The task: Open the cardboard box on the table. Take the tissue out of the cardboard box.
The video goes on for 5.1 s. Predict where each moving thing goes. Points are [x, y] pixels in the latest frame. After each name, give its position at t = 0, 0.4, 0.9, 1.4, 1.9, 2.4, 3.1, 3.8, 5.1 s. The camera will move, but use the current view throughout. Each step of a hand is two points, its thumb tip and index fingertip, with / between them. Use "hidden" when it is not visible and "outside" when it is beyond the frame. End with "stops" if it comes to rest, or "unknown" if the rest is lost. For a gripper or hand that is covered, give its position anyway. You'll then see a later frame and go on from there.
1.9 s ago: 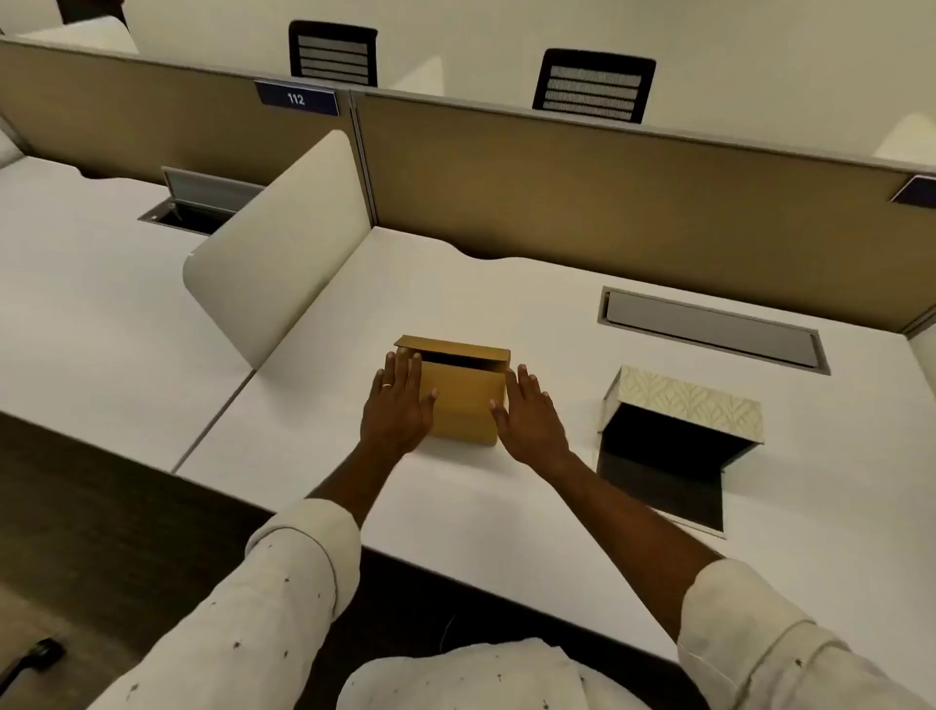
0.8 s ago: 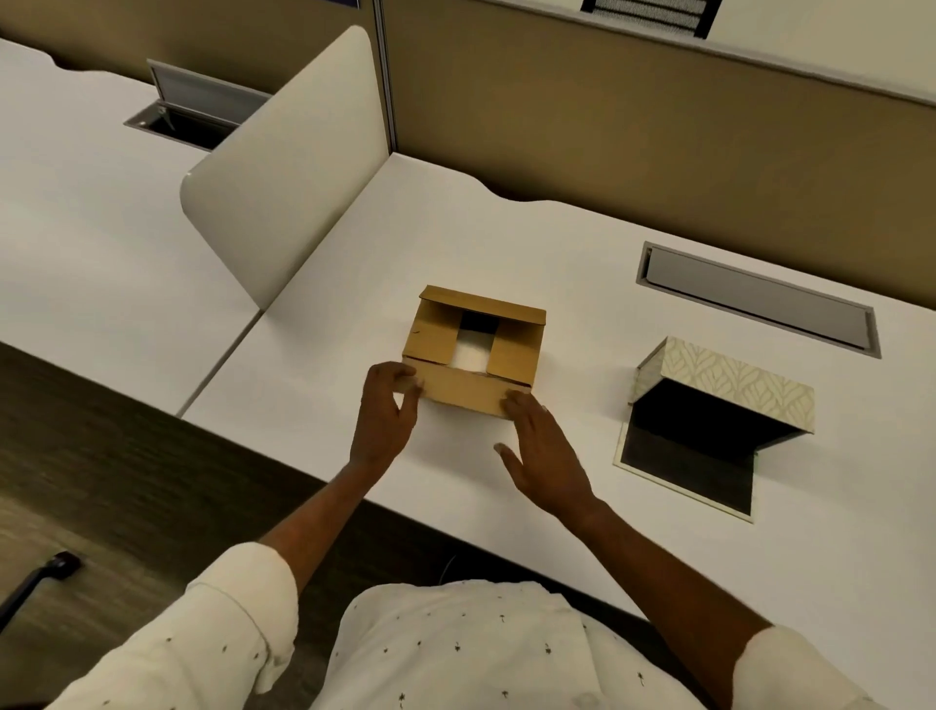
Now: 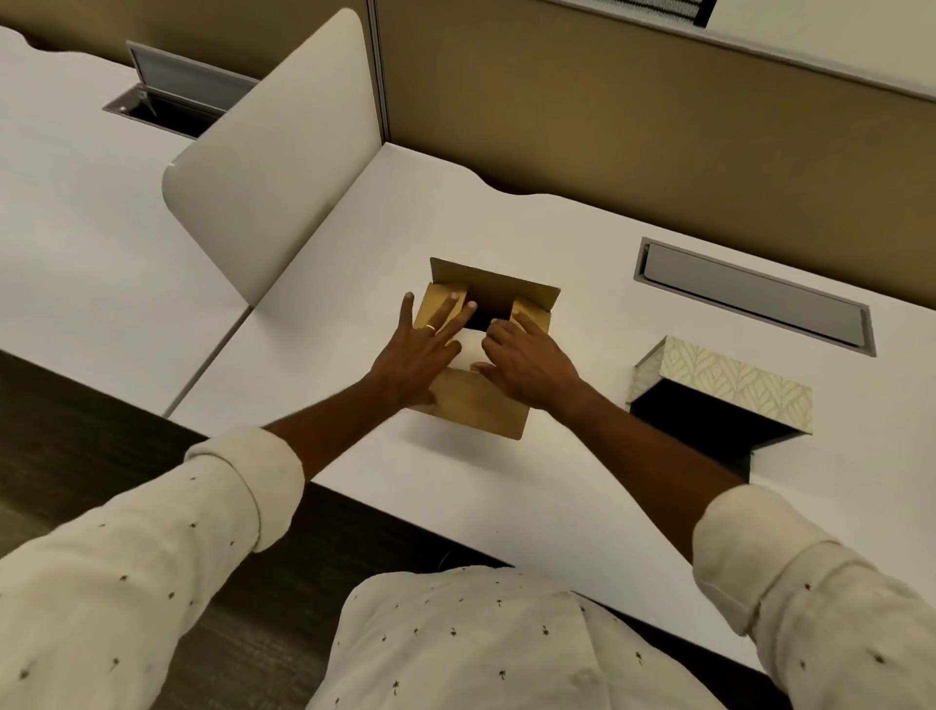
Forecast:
brown cardboard box: [478, 351] [483, 343] [494, 319] [492, 313] [492, 292] [486, 286] stops
stack of white tissues: [469, 348] [469, 348] [469, 348] [469, 348] [469, 348] [480, 356] [476, 365] [470, 374] [466, 360]
left hand: [432, 401]/[445, 351] [410, 364]/[402, 298] [432, 374]/[468, 269] [429, 365]/[463, 276] [472, 305]/[480, 269] [470, 373]/[470, 336] [474, 364]/[468, 341] [468, 379]/[471, 351] [443, 376]/[461, 331]
right hand: [477, 364]/[492, 354] [533, 344]/[536, 297] [523, 386]/[538, 289] [524, 387]/[540, 302] [489, 326]/[496, 320] [474, 358]/[495, 348] [479, 369]/[493, 363] [471, 378]/[477, 357] [487, 396]/[482, 321]

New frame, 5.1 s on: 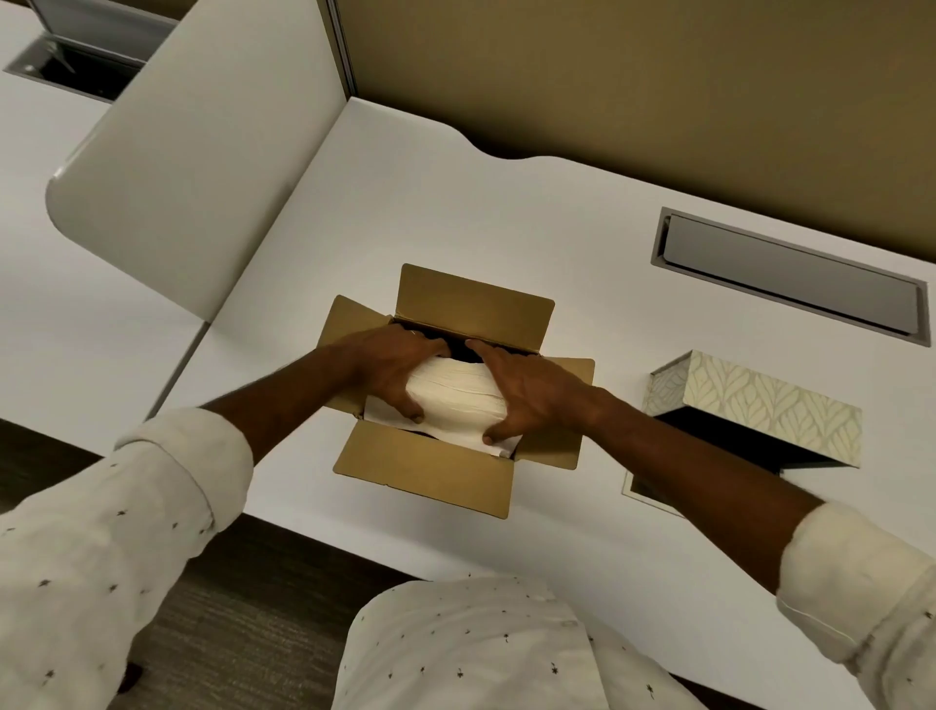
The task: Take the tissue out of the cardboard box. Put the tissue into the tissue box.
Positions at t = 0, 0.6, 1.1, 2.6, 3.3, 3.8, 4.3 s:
stack of white tissues: [453, 398] [450, 388] [448, 361] [749, 482] [740, 470] [735, 467] [730, 466]
left hand: [427, 417]/[448, 353] [405, 413]/[428, 342] [393, 385]/[397, 286] [696, 449]/[698, 446] [696, 433]/[673, 422] [681, 428]/[650, 422] [673, 428]/[645, 426]
right hand: [480, 437]/[472, 342] [488, 422]/[497, 346] [501, 382]/[546, 295] [800, 481]/[776, 477] [811, 469]/[781, 464] [810, 481]/[795, 475] [807, 481]/[790, 474]

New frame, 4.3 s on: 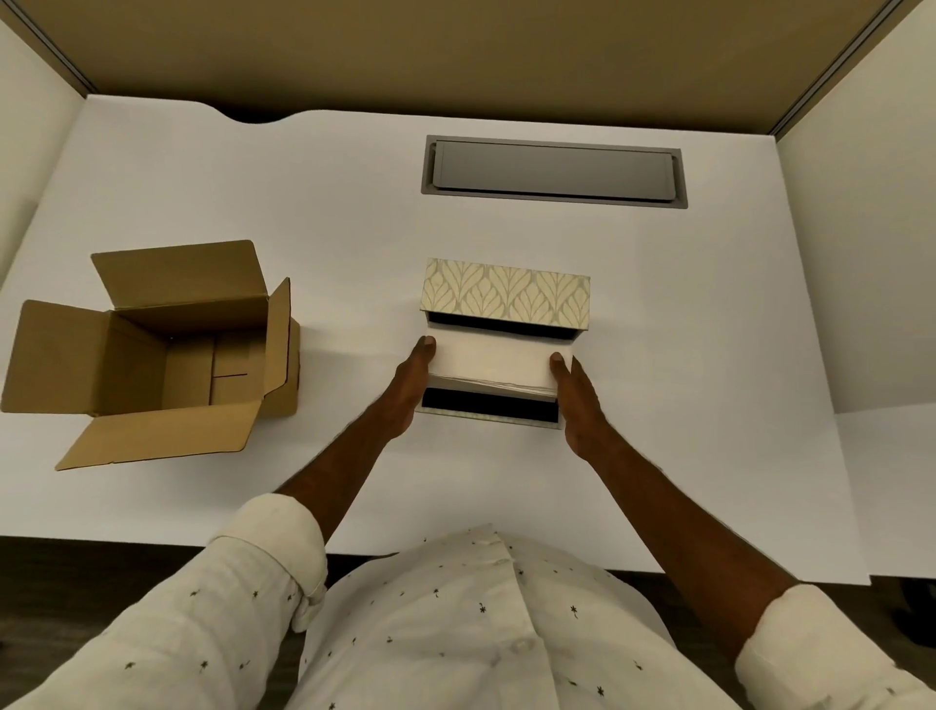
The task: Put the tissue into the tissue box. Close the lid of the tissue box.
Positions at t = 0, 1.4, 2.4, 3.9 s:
stack of white tissues: [494, 362] [499, 362] [487, 380] [497, 372]
cream patterned tissue box with hinged lid: [505, 321] [505, 321] [490, 345] [497, 372]
left hand: [429, 341]/[425, 347] [470, 393]/[469, 358] [498, 437]/[504, 380] [467, 419]/[447, 364]
right hand: [557, 355]/[562, 355] [602, 319]/[620, 305] [525, 353]/[532, 302] [513, 437]/[547, 391]

